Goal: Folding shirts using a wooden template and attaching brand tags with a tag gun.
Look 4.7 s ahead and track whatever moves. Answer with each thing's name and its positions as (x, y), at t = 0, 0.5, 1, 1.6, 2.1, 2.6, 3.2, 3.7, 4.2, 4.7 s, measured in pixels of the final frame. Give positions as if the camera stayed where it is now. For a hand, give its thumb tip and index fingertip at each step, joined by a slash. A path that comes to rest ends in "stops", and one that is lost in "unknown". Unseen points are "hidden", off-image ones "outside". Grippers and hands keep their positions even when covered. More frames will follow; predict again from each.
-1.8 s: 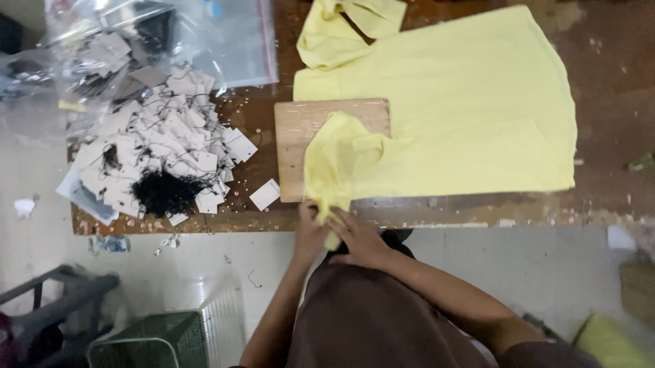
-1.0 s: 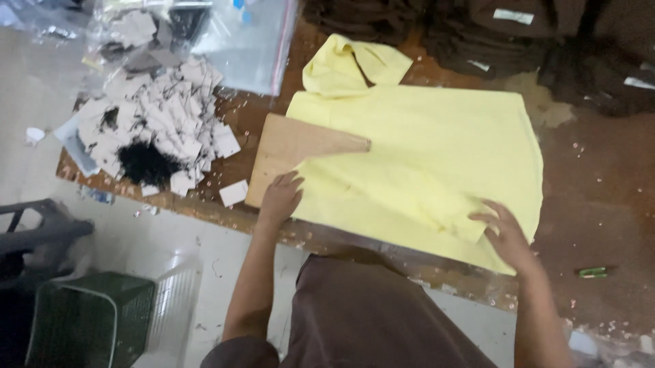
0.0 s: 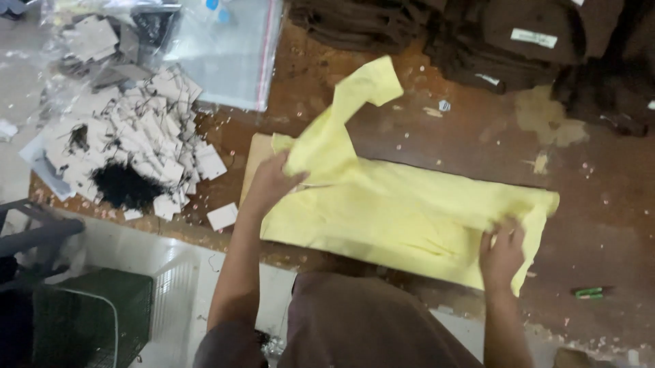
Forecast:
yellow long-sleeved shirt: (399, 215) (389, 223) (379, 240) (387, 248) (395, 239) (407, 232) (403, 232) (387, 244) (370, 237) (293, 226)
left hand: (309, 176)/(296, 153) (298, 224)/(288, 198) (273, 227)/(287, 215) (280, 230)/(280, 213) (333, 232)/(332, 211) (414, 240)/(411, 220) (508, 310)/(507, 282) (436, 281)/(438, 282) (447, 298)/(433, 275) (254, 251)/(263, 247)
right hand: (491, 231)/(498, 228) (398, 155)/(408, 164) (321, 329)/(333, 276) (334, 210)/(357, 186) (346, 202)/(355, 184) (549, 251)/(571, 234) (516, 227)/(525, 219) (490, 260)/(479, 252) (453, 254)/(449, 250) (246, 210)/(245, 204)

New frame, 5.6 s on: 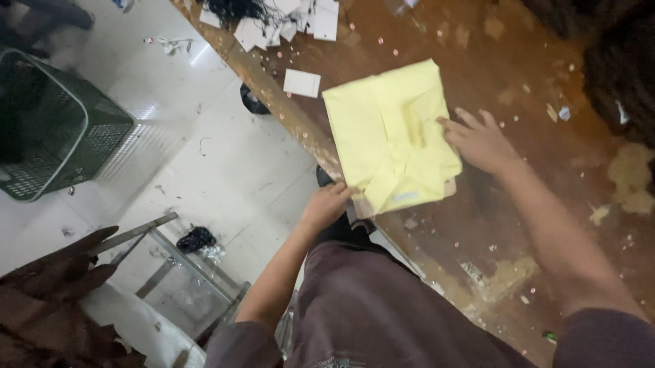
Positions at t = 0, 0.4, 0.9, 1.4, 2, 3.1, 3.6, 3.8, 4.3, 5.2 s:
yellow long-sleeved shirt: (391, 135) (396, 133) (393, 129) (402, 101) (416, 65) (422, 74) (422, 74) (422, 74) (422, 74) (414, 73)
wooden folding board: (409, 202) (409, 208) (453, 225) (532, 212) stops
white brand tag with string: hidden hidden hidden hidden hidden outside outside outside (360, 95) hidden
left hand: (343, 201)/(352, 193) (348, 176)/(338, 161) (358, 180)/(347, 174) (344, 118)/(338, 113) outside outside outside outside (361, 107)/(367, 98) (390, 133)/(391, 132)
right hand: (451, 146)/(447, 137) (447, 201)/(450, 194) (490, 273)/(496, 275) (433, 137)/(467, 118) (397, 69)/(413, 49) outside outside outside (400, 146)/(391, 154) (388, 136)/(385, 133)

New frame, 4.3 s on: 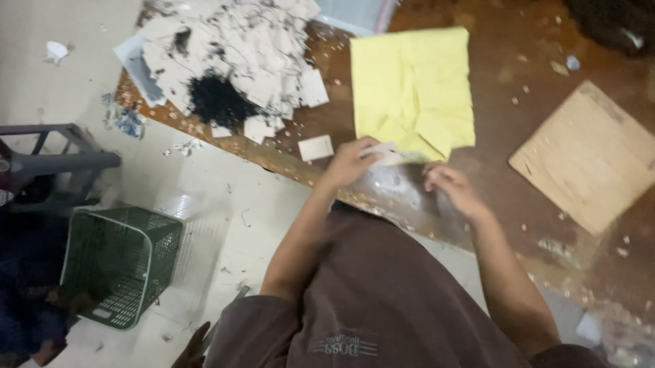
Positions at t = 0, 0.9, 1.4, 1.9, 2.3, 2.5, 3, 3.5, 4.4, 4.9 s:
white brand tag with string: (379, 151) hidden hidden hidden hidden hidden hidden hidden (400, 173) (395, 166)
left hand: (381, 155)/(383, 145) (414, 159)/(414, 157) (413, 134)/(410, 133) (405, 142)/(405, 123) (407, 157)/(419, 138) (413, 165)/(430, 146) (416, 163)/(429, 141) (417, 161)/(429, 140) (399, 153)/(398, 139) (392, 141)/(395, 132)
right hand: (431, 172)/(426, 181) (412, 159)/(408, 156) (417, 173)/(421, 165) (439, 175)/(436, 168) (424, 179)/(424, 174) (423, 164)/(420, 166) (417, 156)/(414, 159) (416, 156)/(413, 158) (406, 179)/(416, 179) (394, 167)/(403, 159)

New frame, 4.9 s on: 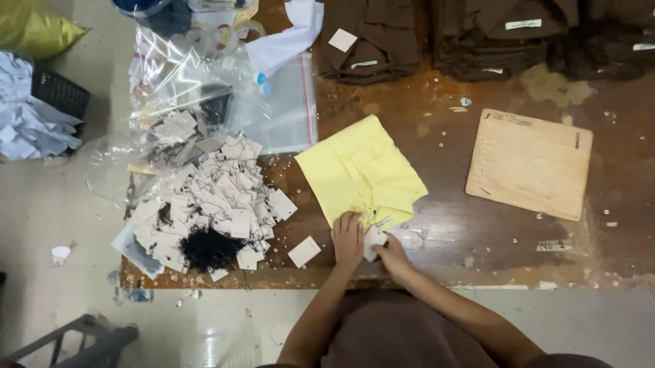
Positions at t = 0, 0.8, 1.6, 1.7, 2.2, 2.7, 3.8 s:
yellow long-sleeved shirt: (360, 174) (461, 161) outside outside hidden hidden hidden
white brand tag with string: (374, 243) (466, 184) outside outside hidden hidden hidden
left hand: (361, 224)/(361, 215) (483, 174)/(438, 159) (481, 57)/(478, 40) (479, 117)/(475, 107) (429, 320)/(407, 309) outside outside
right hand: (372, 246)/(378, 234) (484, 169)/(476, 151) (577, 86)/(577, 75) (527, 154)/(525, 146) (436, 303)/(413, 288) outside outside

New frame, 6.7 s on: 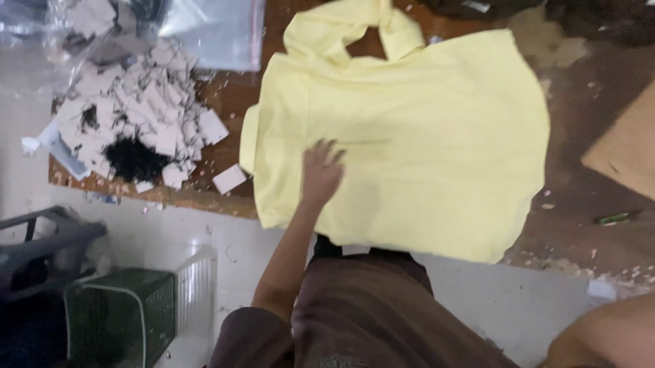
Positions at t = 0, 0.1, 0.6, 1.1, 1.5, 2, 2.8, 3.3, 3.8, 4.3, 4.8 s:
yellow long-sleeved shirt: (399, 148) (399, 148) (399, 148) (399, 148) (393, 175) (405, 147) (397, 145) (411, 126) (403, 125) (387, 147) (383, 150)
wooden folding board: hidden (595, 127) (292, 147) (252, 140) stops
left hand: (343, 167)/(345, 153) (298, 187)/(296, 175) (226, 186)/(224, 178) (263, 245)/(251, 228) (267, 251)/(263, 242) (246, 171)/(234, 153) (292, 194)/(298, 180) (274, 147)/(277, 135) (306, 47)/(284, 34) (279, 147)/(280, 135) (272, 140)/(276, 135)

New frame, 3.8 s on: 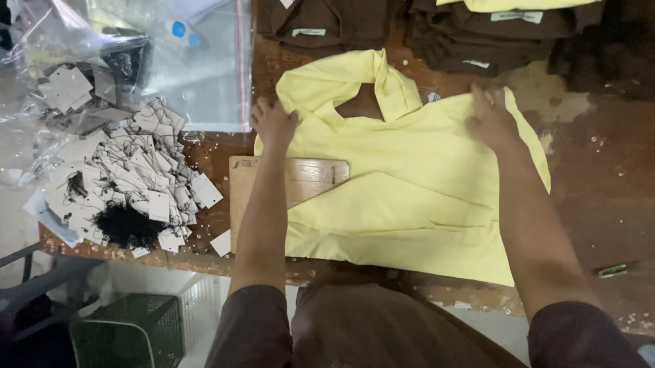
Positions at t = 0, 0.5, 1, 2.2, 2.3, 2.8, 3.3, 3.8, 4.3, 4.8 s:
yellow long-sleeved shirt: (404, 189) (389, 218) (386, 232) (398, 240) (395, 234) (411, 231) (382, 231) (372, 231) (307, 238) (276, 234)
left hand: (300, 114)/(276, 101) (279, 225)/(279, 213) (272, 221)/(275, 213) (336, 247)/(334, 226) (347, 241)/(346, 223) (515, 305)/(513, 270) (442, 270)/(436, 264) (476, 310)/(432, 285) (277, 265)/(283, 255) (247, 262)/(248, 275)
right hand: (475, 120)/(481, 94) (467, 257)/(477, 244) (386, 137)/(388, 126) (339, 193)/(343, 167) (401, 202)/(405, 179) (545, 231)/(560, 205) (466, 217)/(459, 210) (467, 237)/(457, 235) (255, 226)/(259, 217) (268, 198)/(282, 191)

